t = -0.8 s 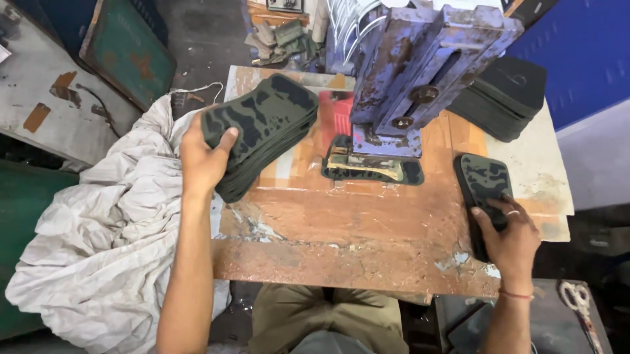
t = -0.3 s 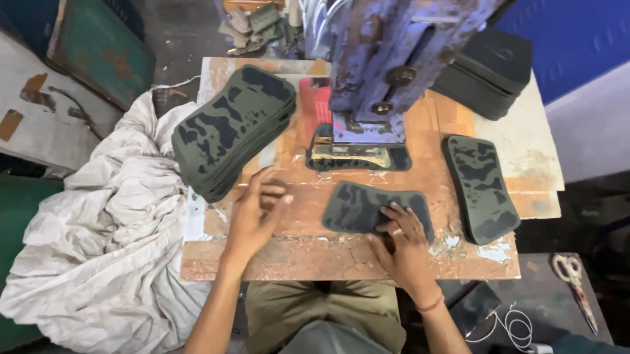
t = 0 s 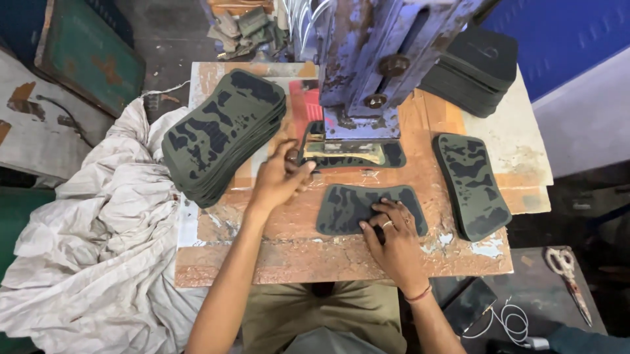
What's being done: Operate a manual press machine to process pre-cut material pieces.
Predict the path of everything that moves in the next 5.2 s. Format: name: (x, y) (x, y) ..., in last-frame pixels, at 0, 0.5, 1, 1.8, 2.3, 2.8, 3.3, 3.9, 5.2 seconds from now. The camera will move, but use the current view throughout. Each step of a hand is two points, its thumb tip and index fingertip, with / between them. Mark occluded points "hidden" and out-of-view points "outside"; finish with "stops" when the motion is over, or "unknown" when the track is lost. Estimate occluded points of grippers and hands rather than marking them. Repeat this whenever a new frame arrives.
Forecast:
green camouflage material piece: (354, 158) (279, 202) (262, 222) (255, 221) (219, 117) stops
green camouflage material piece: (370, 209) (374, 209) (349, 152) (349, 159) (349, 159) (349, 159) (349, 162) (249, 224) (233, 167)
green camouflage material piece: (472, 185) (472, 185) (472, 185) (472, 185) (468, 173) (466, 173) (469, 172) (357, 202) (354, 153)
left hand: (309, 165)/(293, 141) (249, 227)/(242, 198) (230, 234)/(232, 230) (219, 232)/(220, 230) (188, 152)/(135, 122) (287, 180)/(276, 156) (309, 182)/(306, 162) (218, 241)/(220, 238) (200, 198)/(202, 198)
right hand: (363, 224)/(372, 222) (331, 272)/(343, 227) (301, 199)/(314, 159) (361, 241)/(367, 216) (458, 189)/(472, 179) (456, 187)/(471, 176) (472, 179)/(478, 173) (317, 255)/(329, 212) (400, 211)/(414, 191)

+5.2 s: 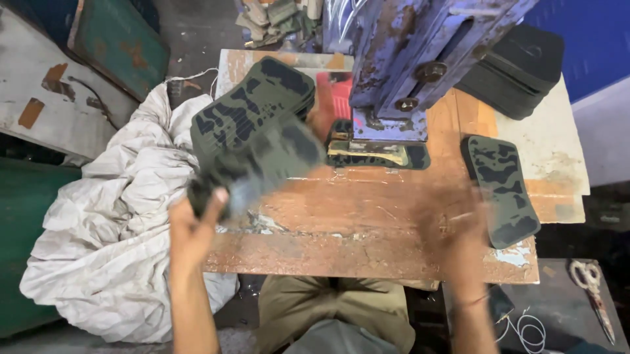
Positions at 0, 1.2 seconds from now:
green camouflage material piece: (258, 165) (246, 113)
green camouflage material piece: (502, 190) (393, 215)
left hand: (225, 194)/(228, 194) (336, 164)/(330, 147)
right hand: (422, 219)/(438, 200) (376, 238)/(385, 224)

